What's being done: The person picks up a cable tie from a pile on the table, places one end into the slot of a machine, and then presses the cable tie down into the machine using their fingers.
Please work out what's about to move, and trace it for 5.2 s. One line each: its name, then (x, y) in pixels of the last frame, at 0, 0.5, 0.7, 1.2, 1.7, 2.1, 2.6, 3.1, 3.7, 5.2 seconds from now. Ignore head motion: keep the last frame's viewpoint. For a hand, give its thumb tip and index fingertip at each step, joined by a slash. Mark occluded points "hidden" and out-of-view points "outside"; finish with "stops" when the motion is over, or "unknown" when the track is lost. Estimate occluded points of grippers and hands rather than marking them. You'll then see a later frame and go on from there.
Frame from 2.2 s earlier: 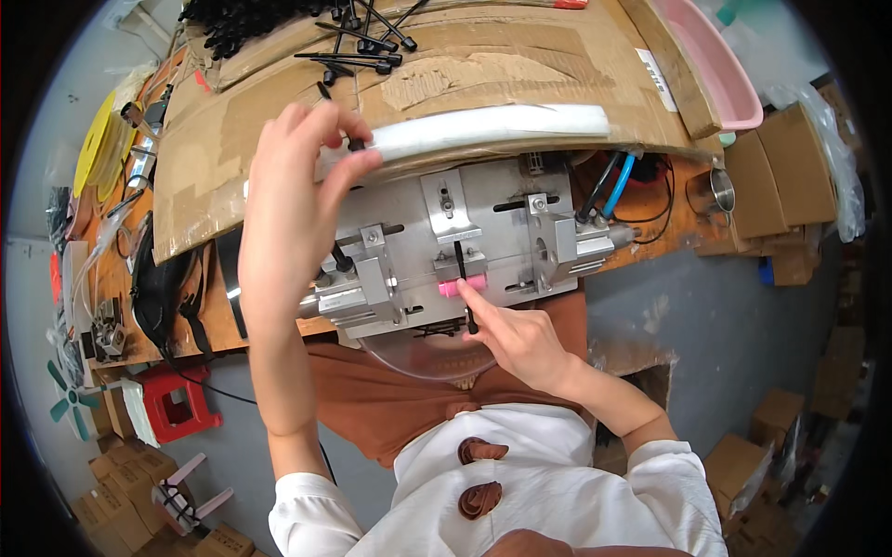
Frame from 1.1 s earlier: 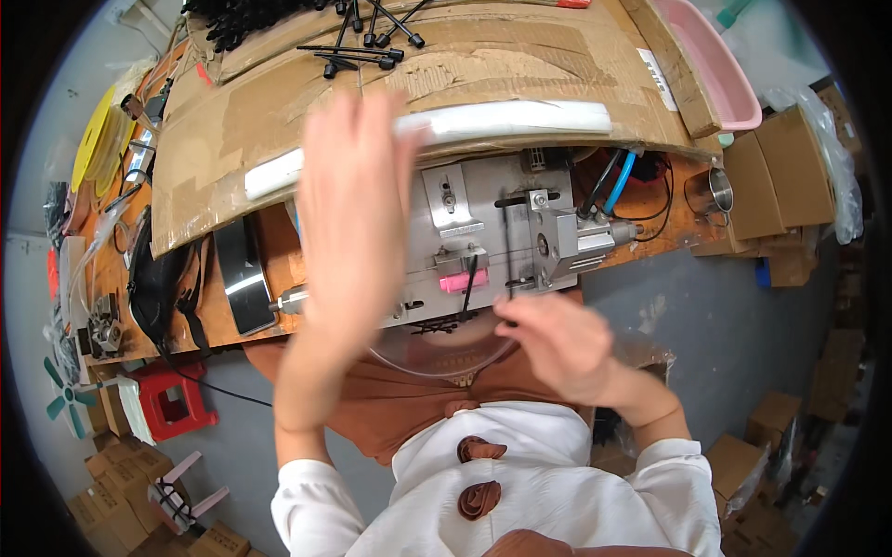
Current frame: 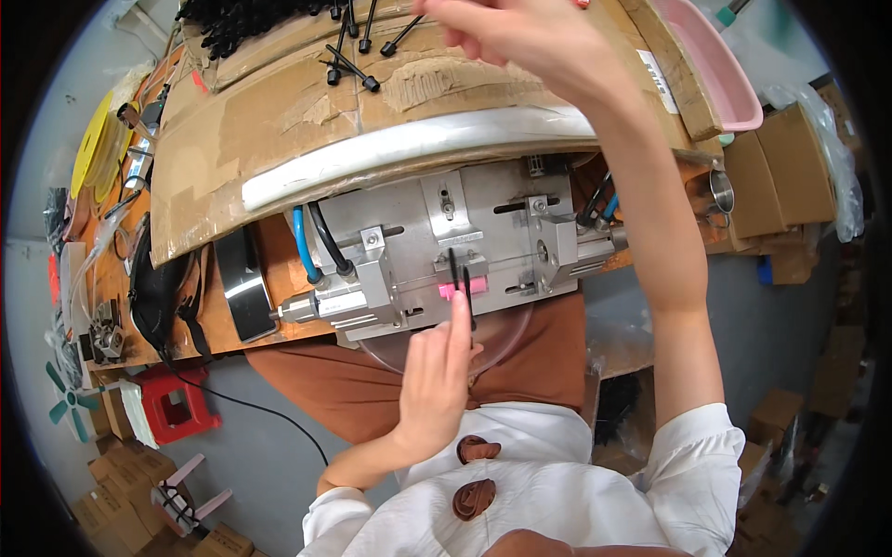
black cable tie: (454, 274) (468, 267) (473, 290) hidden hidden hidden hidden hidden hidden hidden
black cable tie: (404, 33) (404, 33) (404, 33) (404, 33) (404, 33) (404, 33) (404, 33) outside (717, 95) hidden
black cable tie: (502, 113) (573, 203) (498, 284) (469, 288) hidden hidden hidden hidden hidden hidden
black cable tie: (353, 67) (353, 67) (353, 67) (353, 67) (332, 57) (547, 22) (633, 87) stops
black cable tie: (339, 49) (339, 49) (339, 49) (339, 49) (339, 49) (339, 49) (359, 68) (399, 246) (464, 267) hidden
black cable tie: hidden hidden hidden hidden hidden (380, 18) (380, 18) (380, 18) (380, 18) (365, 29)
left hand: (464, 344)/(460, 293) (468, 340)/(469, 280) (458, 348)/(448, 286) (423, 352)/(405, 289) (380, 320)/(360, 256) (283, 175)/(286, 136) (347, 118)/(355, 102) (418, 326)/(406, 260) (461, 342)/(470, 281) (376, 70)/(382, 48)
right hand: (430, 7)/(427, 10) (544, 286)/(553, 243) (499, 337)/(501, 289) (480, 339)/(468, 277) (354, 68)/(363, 60) (556, 38)/(561, 28) (500, 59)/(476, 38) (608, 1)/(572, 1) (736, 197)/(716, 136) outside

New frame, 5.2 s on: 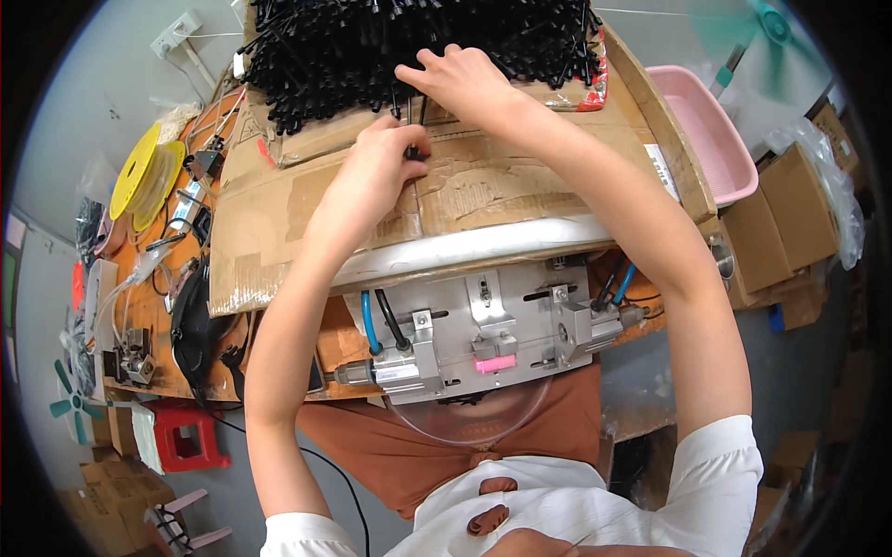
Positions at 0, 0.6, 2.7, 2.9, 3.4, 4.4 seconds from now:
black cable tie: (413, 132) (419, 192) (496, 341) (493, 343) hidden hidden
black cable tie: hidden hidden (696, 184) (651, 233) (494, 360) (514, 375)
black cable tie: hidden hidden (411, 172) (411, 172) (387, 163) (403, 297)
left hand: (419, 168)/(424, 148) (399, 245)/(411, 227) (499, 400)/(499, 354) (493, 405)/(495, 356) (351, 171)/(364, 151) (395, 360)/(393, 319)
right hand: (441, 91)/(411, 69) (497, 174)/(479, 164) (739, 212)/(710, 186) (623, 319)/(640, 284) (494, 406)/(497, 364) (520, 80)/(525, 81)

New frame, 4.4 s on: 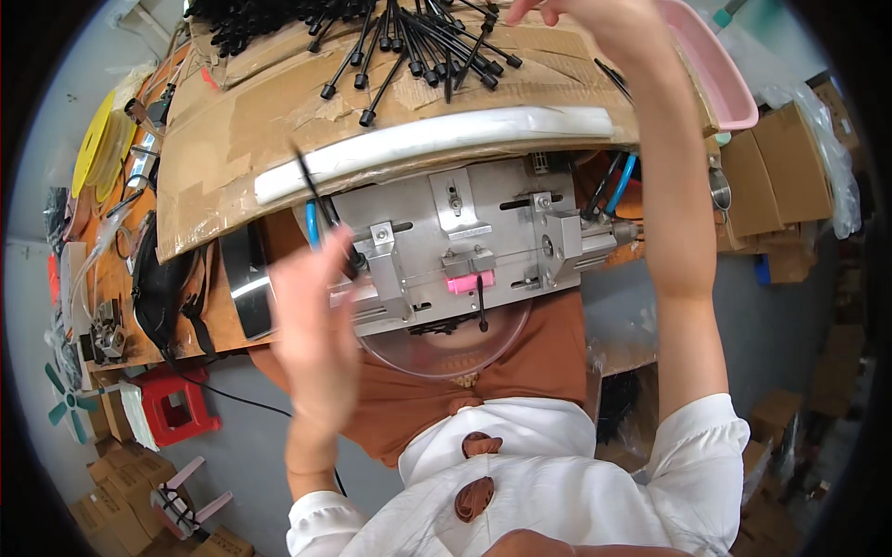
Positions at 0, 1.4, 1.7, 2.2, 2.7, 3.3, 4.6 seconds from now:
black cable tie: (344, 65) (344, 65) (344, 65) (323, 83) (430, 270) (453, 265) hidden
black cable tie: hidden (469, 48) (469, 48) (453, 57) (605, 25) (616, 149) hidden
black cable tie: (383, 89) (383, 89) (383, 89) (383, 89) (383, 89) (383, 89) (456, 264)
black cable tie: hidden hidden hidden hidden (459, 58) (459, 58) (564, 19)
left hand: (342, 292)/(331, 243) (475, 374)/(475, 365) (470, 386)/(470, 382) (307, 121)/(313, 97) (433, 345)/(430, 286) (459, 338)/(461, 280) (458, 338)/(461, 279)
right hand: outside (466, 336)/(460, 285) (495, 316)/(484, 269) (469, 53)/(455, 43) (609, 62)/(595, 38) (576, 237)/(592, 187) (567, 56)/(558, 38)

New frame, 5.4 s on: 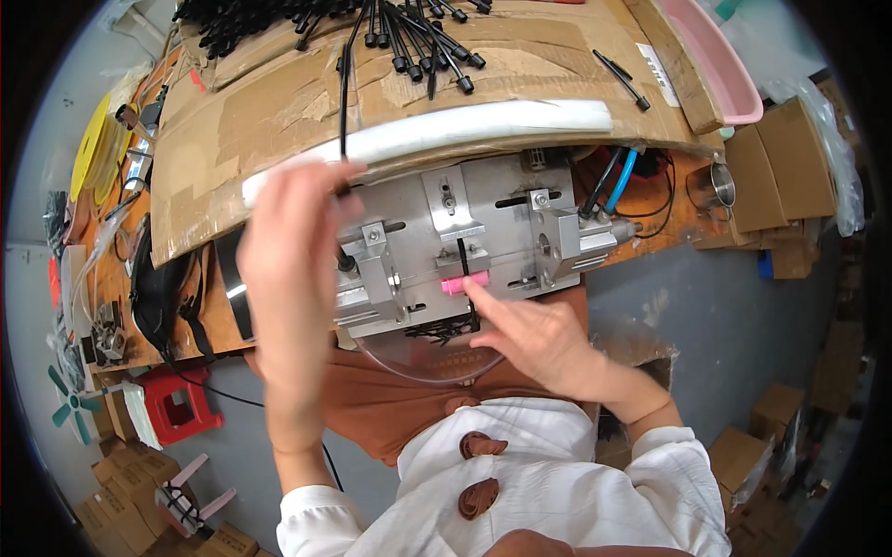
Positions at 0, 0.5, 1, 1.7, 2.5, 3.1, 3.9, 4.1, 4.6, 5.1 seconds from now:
black cable tie: (343, 118) (457, 259) (464, 309) hidden hidden hidden hidden hidden hidden hidden
black cable tie: (351, 39) (351, 39) (336, 46) (432, 266) hidden hidden hidden hidden hidden hidden
black cable tie: hidden (433, 55) (433, 55) (434, 58) (463, 280) (468, 282) hidden hidden hidden hidden
black cable tie: hidden hidden hidden hidden (359, 26) (324, 96) (457, 263) (474, 305) hidden hidden
black cable tie: hidden hidden hidden hidden (439, 32) (439, 32) (616, 133) (492, 277) (465, 282) hidden
black cable tie: hidden hidden hidden hidden hidden (357, 38) (357, 38) (357, 38) (328, 125) (458, 259)
black cable tie: hidden hidden hidden hidden (425, 55) (425, 55) (425, 55) (425, 55) (425, 55) (532, 10)
left hand: (353, 212)/(360, 167) (460, 338)/(466, 276) (342, 81)/(347, 44) (452, 346)/(448, 292) (352, 50)/(359, 19) (324, 179)/(327, 149) (458, 339)/(466, 277) (383, 173)/(396, 104) (348, 205)/(344, 121) (466, 334)/(468, 280)
right hand: (484, 324)/(472, 268) (503, 37)/(489, 25) (491, 335)/(484, 298) (475, 88)/(441, 64) (477, 334)/(468, 293) (515, 76)/(503, 40) (574, 224)/(591, 183) (495, 332)/(497, 283) (502, 233)/(484, 184) (543, 12)/(537, 8)

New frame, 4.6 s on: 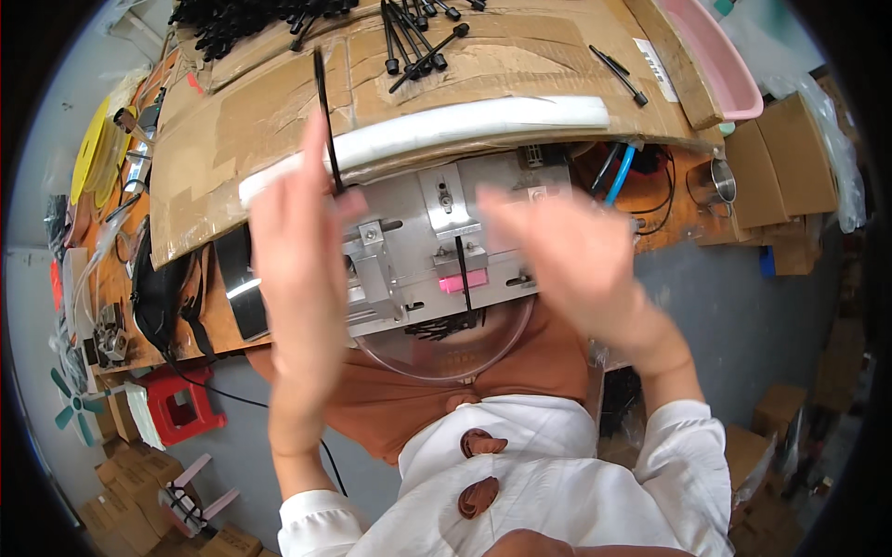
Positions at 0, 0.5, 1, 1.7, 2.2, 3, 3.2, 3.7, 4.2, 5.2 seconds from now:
black cable tie: (328, 123) (458, 256) (459, 277) (459, 277) hidden hidden hidden hidden hidden hidden
black cable tie: (428, 57) (529, 7) (604, 27) (579, 74) (612, 160) (465, 277) (465, 277) (464, 278) hidden hidden
black cable tie: (387, 38) (387, 38) (376, 46) (418, 255) (456, 258) hidden hidden hidden hidden hidden
black cable tie: hidden hidden hidden (407, 38) (407, 38) (407, 38) (407, 38) (390, 111) (377, 194) hidden
black cable tie: hidden hidden hidden hidden hidden hidden hidden outside (458, 71) (461, 274)
black cable tie: hidden hidden hidden hidden hidden hidden hidden hidden (361, 62) (360, 82)
left hand: (348, 201)/(343, 119) (467, 331)/(469, 277) (373, 72)/(378, 42) (421, 330)/(418, 267) (456, 329)/(465, 265) (440, 76)/(421, 48) (401, 65)/(392, 34) (443, 75)/(424, 58) (396, 288)/(388, 217) (374, 85)/(360, 62)
right hand: (501, 230)/(483, 181) (540, 9)/(534, 5) (637, 65)/(609, 52) (687, 85)/(630, 87) (575, 245)/(586, 203) (484, 333)/(466, 287) (483, 330)/(464, 284) outside outside (474, 333)/(467, 285)

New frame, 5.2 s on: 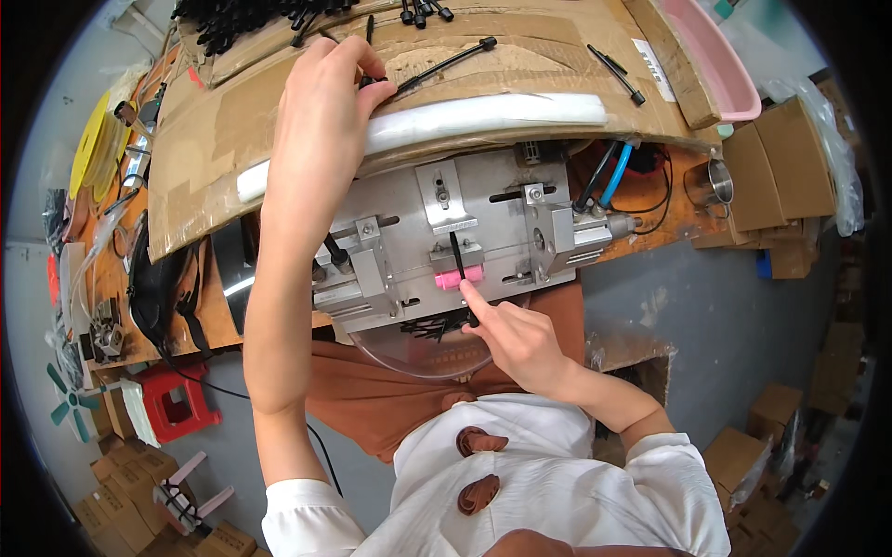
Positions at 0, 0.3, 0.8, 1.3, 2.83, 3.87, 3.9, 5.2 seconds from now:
black cable tie: (365, 78) (338, 59) (382, 234) (455, 253) hidden hidden hidden hidden
black cable tie: (446, 64) (446, 64) (507, 24) (611, 132) hidden hidden hidden hidden
left hand: (379, 81)/(366, 59) (345, 111)/(335, 96) (415, 300)/(406, 251) (465, 325)/(466, 263) (410, 264)/(407, 173) (283, 154)/(281, 112) (281, 152)/(281, 111) (281, 144)/(277, 108)
right hand: (472, 330)/(466, 282) (480, 323)/(465, 276) (509, 41)/(504, 26) (571, 220)/(586, 180) (506, 319)/(504, 275) (682, 384)/(717, 363) (683, 386)/(715, 366) (688, 388)/(690, 375)

